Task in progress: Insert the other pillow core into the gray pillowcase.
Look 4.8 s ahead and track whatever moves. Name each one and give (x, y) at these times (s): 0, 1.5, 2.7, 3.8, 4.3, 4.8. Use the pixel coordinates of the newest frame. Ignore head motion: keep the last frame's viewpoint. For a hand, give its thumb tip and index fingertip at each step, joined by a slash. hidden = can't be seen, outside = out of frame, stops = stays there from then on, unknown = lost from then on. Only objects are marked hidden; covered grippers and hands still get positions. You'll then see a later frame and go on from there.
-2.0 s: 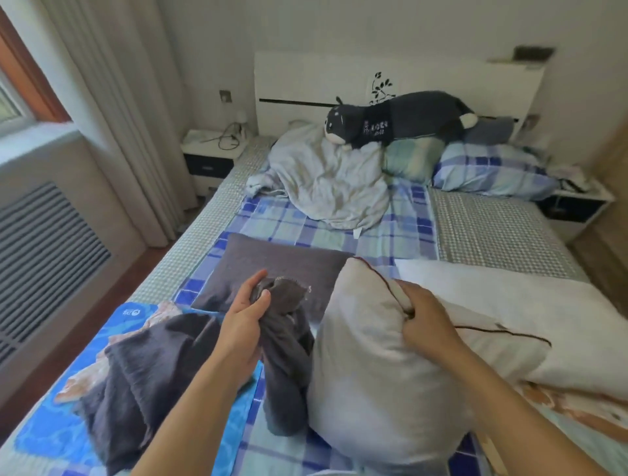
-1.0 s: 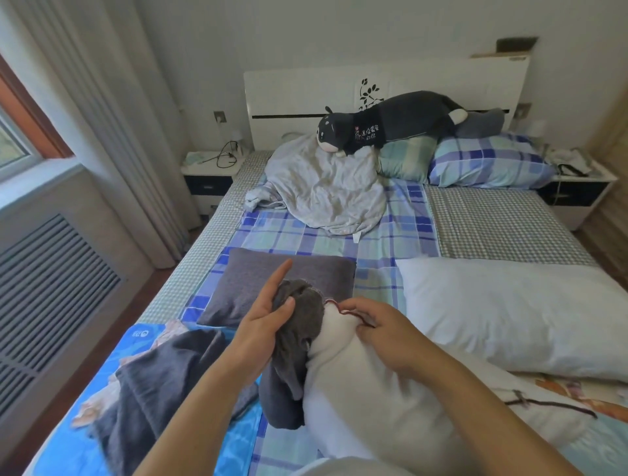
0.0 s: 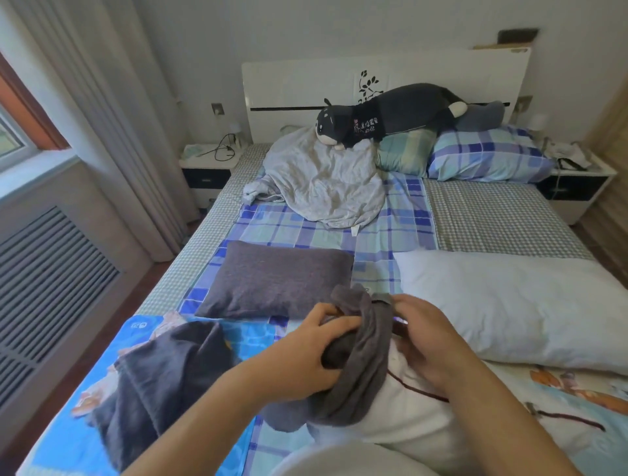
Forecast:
white pillow core with red piping: (417, 412) (444, 425) (418, 402) (386, 416) (396, 395) (374, 382)
gray pillowcase: (348, 363) (358, 378) (327, 361) (346, 340) (364, 317) (302, 294)
left hand: (355, 370)/(369, 318) (359, 364)/(367, 339) (302, 327)/(308, 295) (273, 287)/(279, 283) (300, 273)/(303, 272) (364, 327)/(357, 296)
right hand: (379, 310)/(362, 307) (408, 325)/(400, 298) (369, 303)/(388, 305) (460, 364)/(465, 372) (494, 310)/(489, 305) (390, 289)/(389, 293)

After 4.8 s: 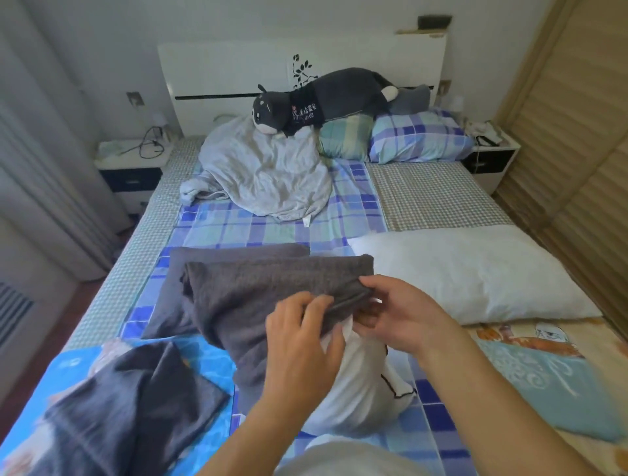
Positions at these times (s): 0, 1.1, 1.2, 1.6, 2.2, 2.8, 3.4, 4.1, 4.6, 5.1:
white pillow core with red piping: (353, 383) (371, 385) (371, 387) (342, 362) (373, 373) (374, 376) (372, 384) (346, 343) (317, 355) (315, 391)
gray pillowcase: (265, 304) (286, 319) (289, 312) (301, 267) (375, 273) (374, 271) (364, 274) (355, 234) (358, 281) (394, 355)
left hand: (335, 328)/(324, 297) (359, 354)/(353, 356) (352, 350)/(346, 352) (281, 347)/(279, 337) (379, 326)/(374, 313) (368, 307)/(366, 306) (378, 337)/(396, 321) (322, 289)/(316, 259) (248, 314)/(253, 295) (273, 454)/(275, 446)
right hand: (355, 283)/(356, 287) (377, 292)/(374, 297) (380, 300)/(372, 302) (379, 269)/(375, 264) (423, 299)/(410, 304) (407, 326)/(408, 332) (394, 261)/(416, 272) (372, 223)/(372, 230) (449, 303)/(446, 305) (361, 385)/(356, 375)

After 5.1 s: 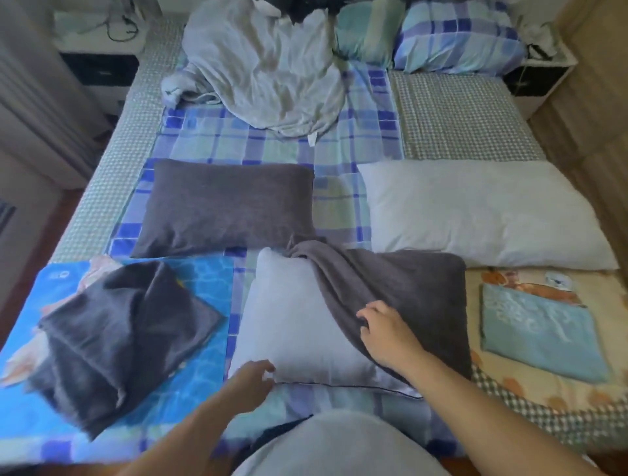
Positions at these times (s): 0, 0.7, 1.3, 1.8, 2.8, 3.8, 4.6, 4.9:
white pillow core with red piping: (314, 326) (317, 354) (320, 365) (348, 362) (314, 353) (300, 371) (278, 366) (277, 365)
gray pillowcase: (402, 299) (382, 295) (393, 305) (432, 324) (417, 321) (368, 266) (359, 288) (353, 279)
left hand: (269, 379)/(271, 370) (283, 380)/(265, 356) (306, 353)/(302, 327) (310, 361)/(308, 361) (262, 296)/(244, 313) (317, 291)/(314, 273) (333, 248)/(329, 266) (326, 262)/(334, 249)
right hand: (364, 326)/(358, 314) (358, 324)/(358, 306) (353, 345)/(356, 335) (456, 274)/(469, 279) (375, 258)/(370, 245) (329, 284)/(327, 255) (373, 283)/(371, 276) (362, 279)/(363, 252)

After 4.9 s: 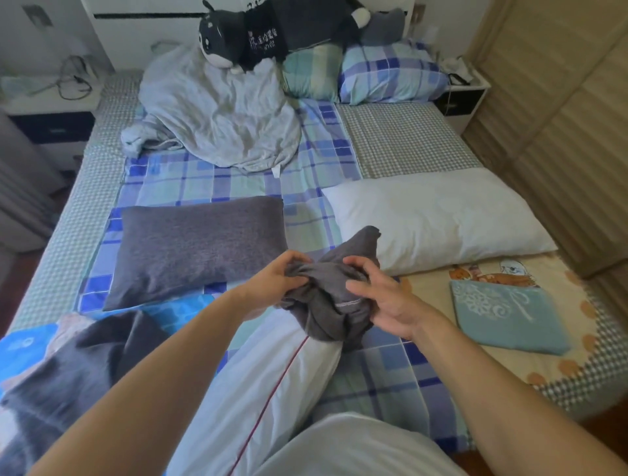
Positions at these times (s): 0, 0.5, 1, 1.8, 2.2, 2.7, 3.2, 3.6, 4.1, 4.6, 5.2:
white pillow core with red piping: (275, 385) (270, 380) (278, 367) (269, 370) (265, 375) (265, 377) (267, 375) (268, 379) (271, 380) (277, 383) (267, 389)
gray pillowcase: (334, 290) (336, 285) (329, 272) (321, 282) (318, 284) (319, 287) (322, 286) (329, 290) (329, 294) (335, 296) (328, 299)
left hand: (306, 279)/(312, 266) (335, 291)/(329, 256) (300, 267)/(311, 252) (315, 282)/(311, 277) (300, 265)/(308, 269) (309, 269)/(312, 271) (300, 261)/(307, 256) (299, 293)/(326, 278) (313, 280)/(323, 267) (314, 285)/(326, 273) (309, 284)/(307, 265)
right hand: (342, 287)/(338, 264) (339, 277)/(333, 261) (339, 274)/(341, 270) (332, 279)/(329, 248) (311, 287)/(308, 251) (316, 291)/(317, 246) (325, 291)/(314, 284) (345, 276)/(330, 266) (346, 300)/(324, 290) (355, 297)/(334, 288) (342, 318)/(334, 303)

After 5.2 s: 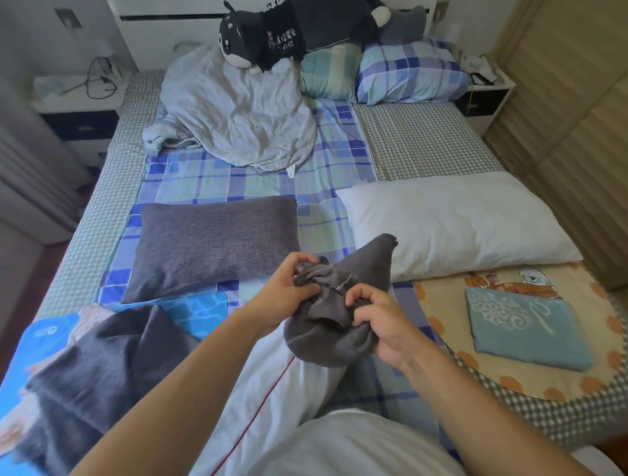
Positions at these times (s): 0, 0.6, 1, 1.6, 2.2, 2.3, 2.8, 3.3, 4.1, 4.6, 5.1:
white pillow core with red piping: (275, 391) (214, 394) (207, 403) (253, 364) (278, 387) (281, 390) (274, 398) (288, 401) (280, 392) (236, 382) (266, 364)
gray pillowcase: (339, 304) (287, 290) (280, 313) (348, 284) (384, 317) (384, 317) (386, 330) (376, 332) (378, 328) (397, 335) (355, 319)
left hand: (320, 288)/(318, 268) (138, 447)/(153, 431) (139, 439)/(123, 439) (254, 321)/(250, 307) (290, 336)/(289, 335) (291, 333)/(291, 335) (296, 342)/(302, 325) (288, 339)/(313, 331) (267, 319)/(258, 359) (314, 323)/(308, 323) (218, 311)/(230, 322)
right hand: (352, 323)/(345, 308) (235, 335)/(240, 288) (251, 336)/(255, 278) (286, 322)/(286, 263) (351, 350)/(307, 286) (339, 340)/(320, 267) (319, 349)/(305, 268) (304, 340)/(320, 313) (316, 337)/(316, 337) (309, 334)/(313, 345) (363, 267)/(358, 258)

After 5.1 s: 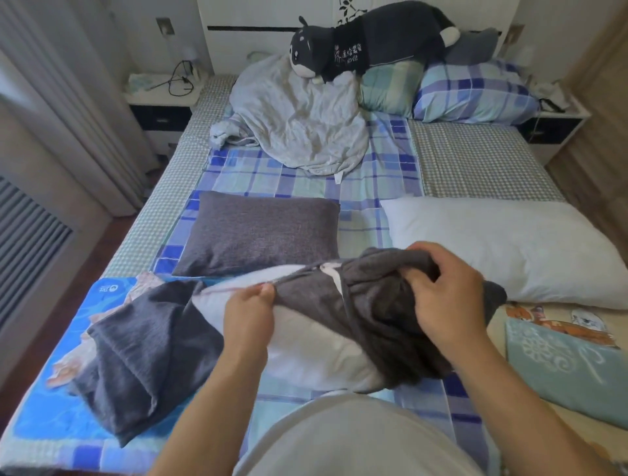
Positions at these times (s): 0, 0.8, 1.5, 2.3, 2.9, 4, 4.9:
white pillow core with red piping: (304, 339) (296, 256) (307, 282) (333, 325) (373, 329) (366, 329) (354, 366)
gray pillowcase: (392, 312) (351, 331) (332, 284) (435, 354) (466, 367) (459, 378) (458, 371)
left hand: (266, 286)/(276, 296) (321, 314)/(335, 281) (244, 198)/(239, 201) (375, 264)/(382, 272) (393, 293)/(397, 245) (355, 296)/(369, 266) (382, 324)/(403, 331)
right hand: (408, 265)/(404, 255) (358, 309)/(354, 308) (418, 284)/(404, 274) (371, 289)/(380, 271) (452, 271)/(442, 271) (433, 296)/(412, 306) (384, 281)/(374, 270)

